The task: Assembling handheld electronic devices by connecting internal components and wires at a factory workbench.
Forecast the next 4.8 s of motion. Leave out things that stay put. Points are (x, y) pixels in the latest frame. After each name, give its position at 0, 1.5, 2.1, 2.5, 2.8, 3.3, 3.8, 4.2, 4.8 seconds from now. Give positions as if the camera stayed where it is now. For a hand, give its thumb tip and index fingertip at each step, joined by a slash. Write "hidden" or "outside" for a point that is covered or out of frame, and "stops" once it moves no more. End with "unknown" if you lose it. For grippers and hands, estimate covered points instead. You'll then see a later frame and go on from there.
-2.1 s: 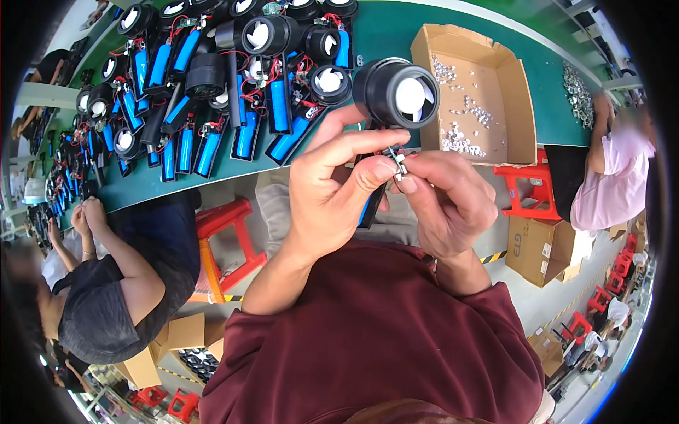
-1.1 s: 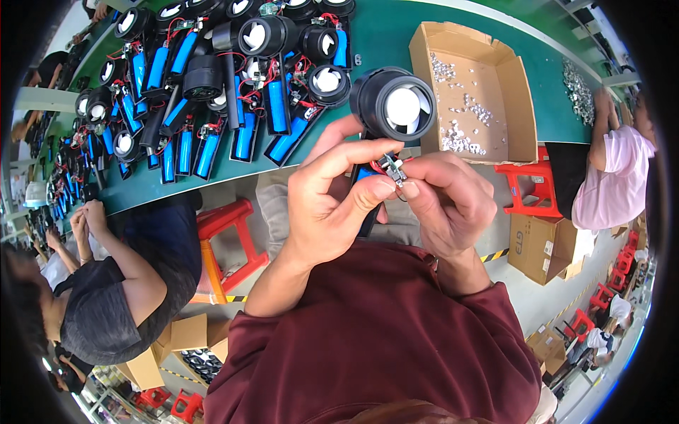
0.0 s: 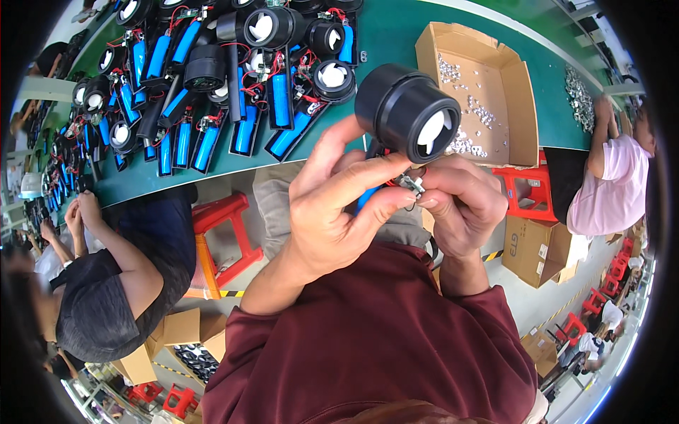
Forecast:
black handheld fan with exposed blue battery and wired circuit board: (395, 143) (405, 145) (396, 141) (392, 136) (388, 134) (390, 133) (387, 136) (381, 134) (386, 132)
left hand: (407, 194)/(398, 157) (411, 191)/(406, 155) (406, 192)/(399, 151) (404, 184)/(401, 147) (386, 181)/(369, 106) (384, 177)/(364, 103) (386, 178)/(365, 105) (376, 177)/(363, 108) (383, 183)/(371, 114)
right hand: (407, 198)/(416, 179) (408, 205)/(423, 190) (408, 204)/(417, 174) (420, 192)/(419, 164) (412, 184)/(416, 163) (418, 181)/(418, 164) (430, 170)/(430, 147) (404, 170)/(429, 139) (408, 162)/(404, 146)

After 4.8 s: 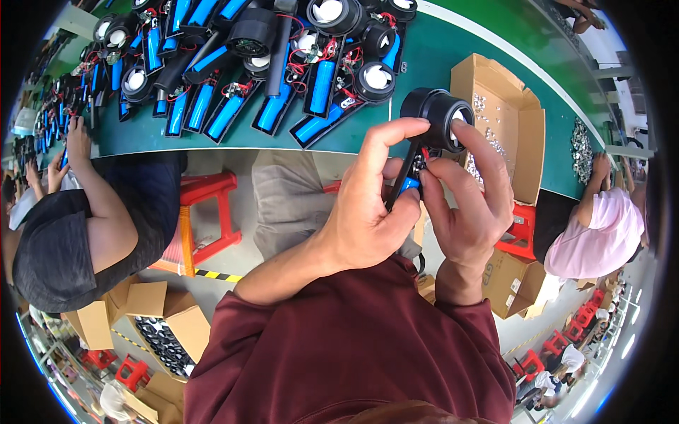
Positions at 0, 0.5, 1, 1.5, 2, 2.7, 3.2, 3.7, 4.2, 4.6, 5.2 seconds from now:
black handheld fan with exposed blue battery and wired circuit board: (423, 144) (422, 146) (423, 145) (420, 144) (421, 144) (423, 144) (415, 142) (417, 138) (396, 104) (415, 67) outside
left hand: (407, 192)/(415, 124) (408, 192)/(410, 121) (414, 193)/(414, 123) (410, 194)/(412, 120) (411, 193)/(412, 121) (411, 194)/(408, 120) (407, 182)/(390, 103) (407, 177)/(390, 99) (404, 149)/(351, 64) (448, 128)/(336, 19) (362, 127)/(309, 51)
right hand: (435, 177)/(438, 162) (434, 179)/(435, 160) (428, 166)/(434, 157) (427, 167)/(431, 154) (429, 168)/(433, 154) (427, 166)/(431, 155) (445, 174)/(462, 140) (429, 179)/(452, 152) (407, 202)/(459, 132) (416, 160)/(480, 78) (481, 24)/outside

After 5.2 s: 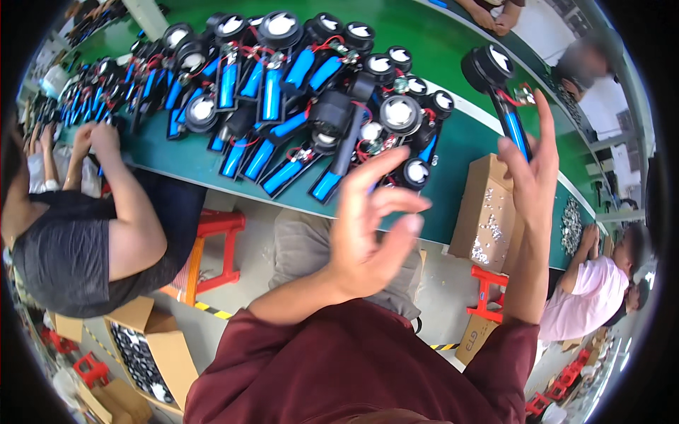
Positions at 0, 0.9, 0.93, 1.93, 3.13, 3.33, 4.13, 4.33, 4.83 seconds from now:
black handheld fan with exposed blue battery and wired circuit board: (501, 98) (452, 45) (454, 46) (408, 238) (403, 250) stops
left hand: (413, 221)/(388, 155) (321, 246)/(304, 230) (323, 246)/(307, 228) (408, 250)/(392, 200) (411, 250)/(398, 224) (411, 249)/(396, 227) (412, 247)/(397, 218) (414, 247)/(400, 222) (413, 247)/(400, 223)
right hand: (505, 143)/(533, 97) (460, 67)/(474, 38) (463, 68)/(477, 41) (415, 284)/(441, 230) (420, 257)/(430, 247) (424, 254)/(431, 248) (438, 248)/(433, 247) (439, 246)/(431, 246) (432, 252)/(431, 246)

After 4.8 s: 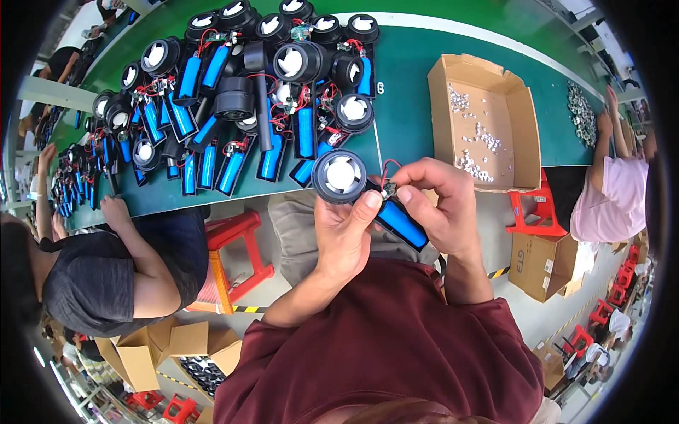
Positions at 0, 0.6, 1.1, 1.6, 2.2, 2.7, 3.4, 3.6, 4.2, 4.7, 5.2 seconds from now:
black handheld fan with exposed blue battery and wired circuit board: (365, 197) (364, 197) (365, 196) (366, 197) (382, 200) (380, 197) (381, 199) (384, 199) (384, 200) (386, 202) (385, 206)
left hand: (373, 192)/(354, 171) (375, 195)/(353, 171) (375, 194)/(354, 170) (373, 191)/(357, 170) (379, 203)/(366, 166) (374, 197)/(364, 165) (385, 205)/(370, 168) (387, 204)/(371, 169) (388, 203)/(371, 168) (390, 205)/(372, 171) (389, 212)/(373, 172)
right hand: (401, 189)/(400, 183) (402, 189)/(400, 180) (403, 187)/(401, 178) (401, 194)/(405, 178) (408, 202)/(413, 185) (413, 197)/(414, 179) (412, 196)/(408, 178) (412, 195)/(409, 178) (410, 203)/(404, 178) (409, 204)/(407, 181) (409, 207)/(405, 184)

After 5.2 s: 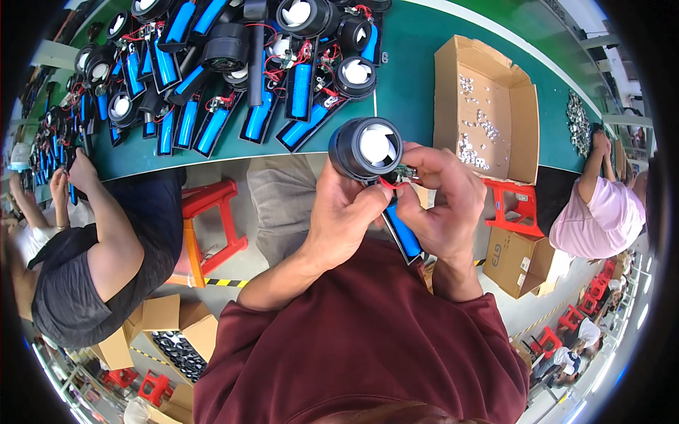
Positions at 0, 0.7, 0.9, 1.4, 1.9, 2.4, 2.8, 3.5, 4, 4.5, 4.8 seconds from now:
left hand: (384, 186)/(371, 142) (379, 181)/(370, 142) (378, 179)/(368, 140) (379, 188)/(366, 132) (389, 192)/(375, 133) (393, 197)/(376, 134) (399, 197)/(380, 144) (383, 186)/(373, 136) (390, 181)/(379, 150) unknown
right hand: (407, 183)/(407, 157) (408, 181)/(402, 158) (406, 182)/(402, 163) (386, 201)/(402, 167) (391, 205)/(400, 178) (393, 209)/(407, 183) (401, 209)/(409, 180) (406, 196)/(400, 175) (412, 199)/(407, 180) (411, 199)/(408, 182) (407, 193)/(410, 182)

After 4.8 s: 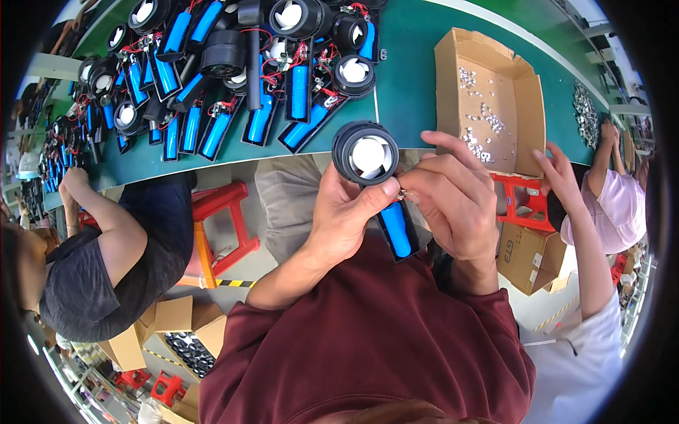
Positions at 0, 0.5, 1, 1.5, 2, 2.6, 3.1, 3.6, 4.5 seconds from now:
black handheld fan with exposed blue battery and wired circuit board: (380, 184) (380, 139) (446, 130) (456, 129) stops
left hand: (392, 183)/(377, 148) (395, 134)/(374, 105) (353, 73)/(421, 65) (360, 59)/(433, 60) (454, 111)/(462, 92) (454, 115)/(458, 100) (452, 117)/(457, 105) (446, 118)/(458, 106) (449, 123)/(461, 90)
right hand: (408, 190)/(410, 178) (397, 209)/(450, 120) (446, 190)/(477, 127) (454, 185)/(478, 121) (462, 164)/(483, 117) (450, 168)/(484, 124) stops

